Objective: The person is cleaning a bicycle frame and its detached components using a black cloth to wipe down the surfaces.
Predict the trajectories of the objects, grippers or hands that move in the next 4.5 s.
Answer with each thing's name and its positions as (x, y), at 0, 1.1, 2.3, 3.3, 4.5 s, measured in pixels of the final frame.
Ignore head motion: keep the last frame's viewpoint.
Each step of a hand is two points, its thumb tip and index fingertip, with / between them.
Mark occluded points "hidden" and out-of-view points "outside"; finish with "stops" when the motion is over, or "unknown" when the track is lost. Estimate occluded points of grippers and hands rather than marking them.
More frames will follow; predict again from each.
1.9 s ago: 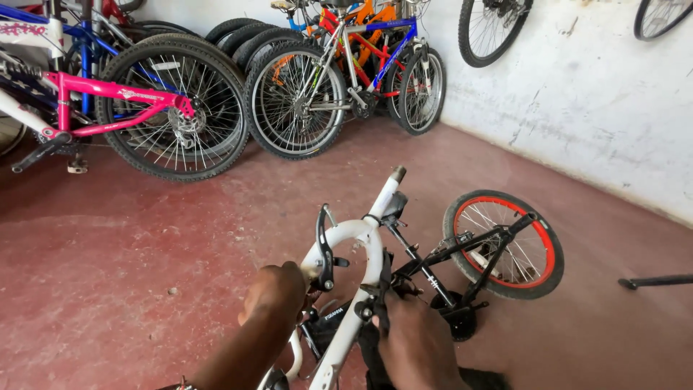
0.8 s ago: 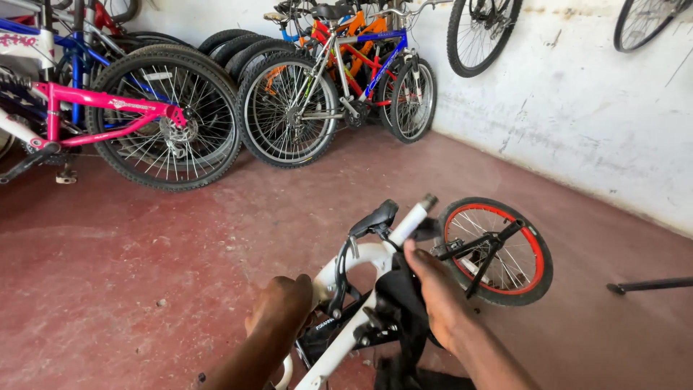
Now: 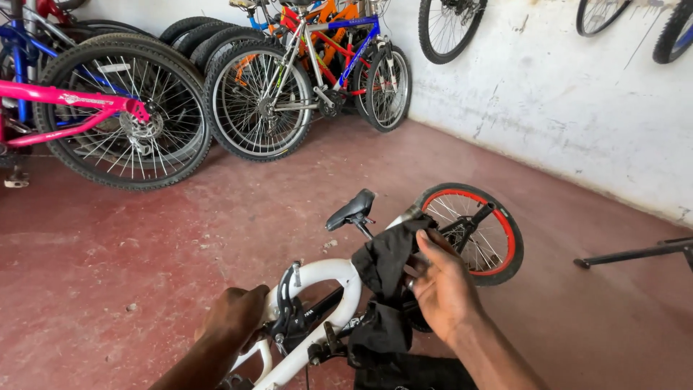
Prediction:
white bicycle fork: (344, 276) (384, 311) (361, 314) (333, 314) (361, 282)
black wiping cloth: (388, 265) (421, 313) (392, 325) (367, 325) (385, 292)
left hand: (262, 291)/(271, 325) (300, 329)/(303, 343) (296, 339)/(287, 331) (265, 314)/(265, 354) (284, 321)/(288, 332)
right hand: (420, 239)/(413, 228) (453, 238)/(438, 246) (393, 283)/(390, 282) (373, 292)/(365, 302) (395, 262)/(383, 274)

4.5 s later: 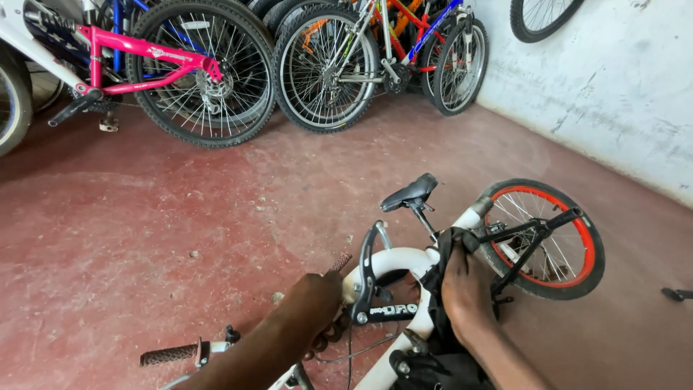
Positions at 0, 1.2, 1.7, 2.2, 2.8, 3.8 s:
white bicycle fork: (417, 265) (411, 284) (401, 289) (393, 326) (374, 357) outside
black wiping cloth: (440, 280) (495, 295) (460, 307) (508, 281) (425, 303) (430, 316)
left hand: (336, 292)/(338, 303) (332, 271)/(327, 315) (324, 272)/(321, 337) (368, 277)/(368, 302) (406, 295)/(402, 300) (434, 291)/(415, 299)
right hand: (455, 250)/(439, 261) (526, 282)/(521, 275) (513, 280)/(491, 261) (482, 258)/(481, 256) (397, 306)/(400, 284) (422, 303)/(428, 302)

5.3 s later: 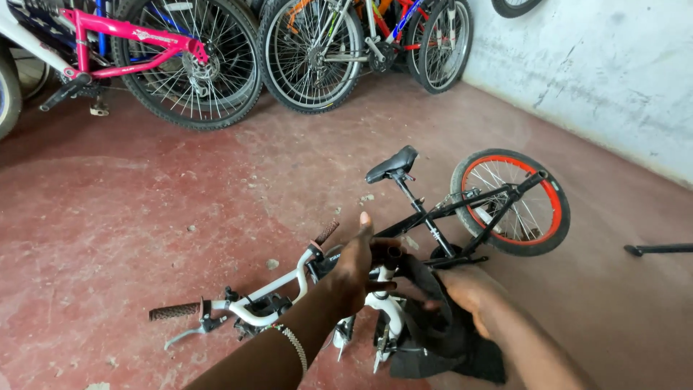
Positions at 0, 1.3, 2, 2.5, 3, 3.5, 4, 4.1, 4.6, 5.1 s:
white bicycle fork: (383, 307) (373, 309) (368, 300) (376, 305) (359, 280) (352, 286) (365, 282) (366, 276) (374, 282) (382, 284)
black wiping cloth: (435, 314) (407, 306) (424, 278) (424, 338) (417, 275) (405, 290) (405, 289) (399, 286) (411, 289) (391, 311)
left hand: (364, 219)/(402, 245) (400, 233)/(396, 257) (383, 239)/(374, 255) (367, 267)/(363, 265) (362, 226)/(359, 239) (380, 227)/(380, 236) (393, 223)/(393, 237) (396, 220)/(396, 231) (390, 237)/(388, 231) (394, 236)/(392, 228)
right hand: (438, 260)/(443, 258) (396, 274)/(391, 271) (441, 222)/(448, 227) (439, 324)/(433, 335) (411, 248)/(411, 253) (385, 297)/(384, 288) (389, 293)/(390, 286) (376, 286)/(383, 289) (361, 267)/(374, 282) (344, 289)/(347, 296)

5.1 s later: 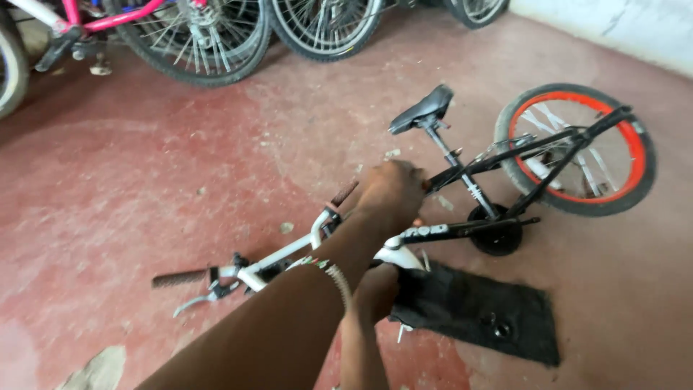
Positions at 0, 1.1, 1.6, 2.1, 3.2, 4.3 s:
white bicycle fork: (397, 257) (343, 289) (329, 289) (324, 248) (332, 244) (360, 327)
black wiping cloth: (409, 290) (403, 231) (408, 238) (382, 236) (392, 237) (446, 287)
left hand: (413, 197)/(411, 186) (387, 164)/(390, 169) (378, 168)/(387, 177) (355, 167)/(374, 170) (359, 163)/(378, 154) (366, 277)/(365, 283)
right hand: (350, 263)/(354, 271) (361, 239)/(369, 230) (351, 235)/(370, 225) (350, 232)/(362, 228) (360, 248)/(380, 227) (451, 266)/(447, 269)

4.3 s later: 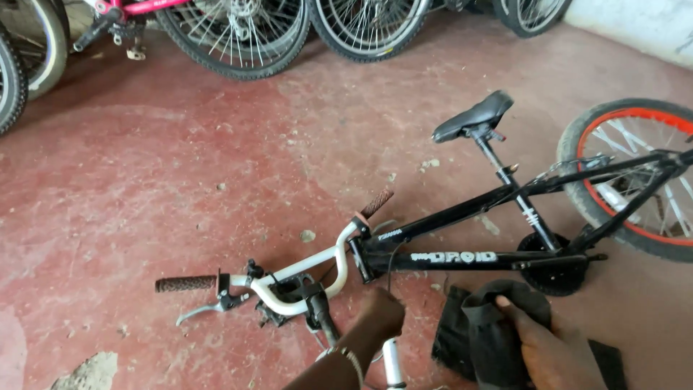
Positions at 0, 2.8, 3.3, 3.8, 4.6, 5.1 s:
white bicycle fork: (392, 363) (416, 328) stops
black wiping cloth: (500, 330) hidden hidden (412, 358) (387, 300) (406, 275)
white handlebar with brown grips: (295, 273) (291, 270) (250, 284) (279, 243) stops
black bicycle frame with red-rimmed wheel: (528, 217) (528, 217) (528, 217) (528, 217) (557, 174) (545, 192)
left hand: (400, 303)/(398, 309) (322, 287)/(331, 272) (296, 276)/(283, 282) (315, 227)/(306, 224) (386, 209)/(381, 223) (381, 206)/(383, 219)

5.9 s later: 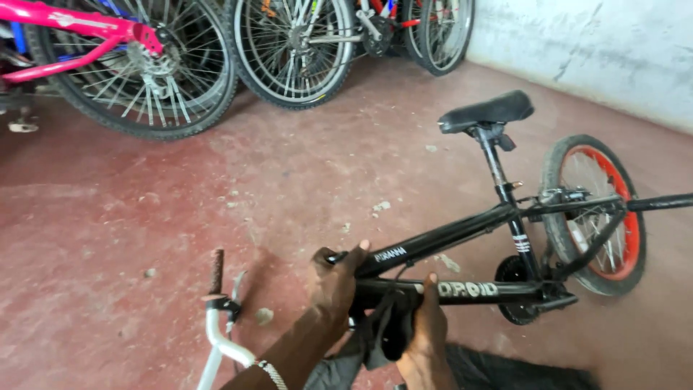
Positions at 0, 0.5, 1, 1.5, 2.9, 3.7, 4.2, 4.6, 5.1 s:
black wiping cloth: (377, 334) outside (356, 373) (364, 362) (381, 379) (388, 382) (370, 356) (373, 389) outside
black bicycle frame with red-rimmed wheel: (516, 241) (509, 243) (511, 247) (511, 242) (505, 230) (494, 234) (489, 227) stops
left hand: (360, 249)/(340, 256) (352, 246)/(345, 266) (350, 241)/(343, 279) (346, 259)/(322, 284) (377, 322)/(374, 325) (374, 292)/(367, 323) (354, 283)/(354, 307) (348, 289)/(358, 307) (346, 292)/(353, 311)
right hand: (437, 284)/(413, 293) (374, 379)/(386, 371) (383, 318)/(366, 317) (372, 306)/(365, 305) (409, 337)/(395, 323) (400, 323)/(397, 307) (364, 311)/(369, 302) (382, 319)/(379, 318) (379, 321)/(377, 321)

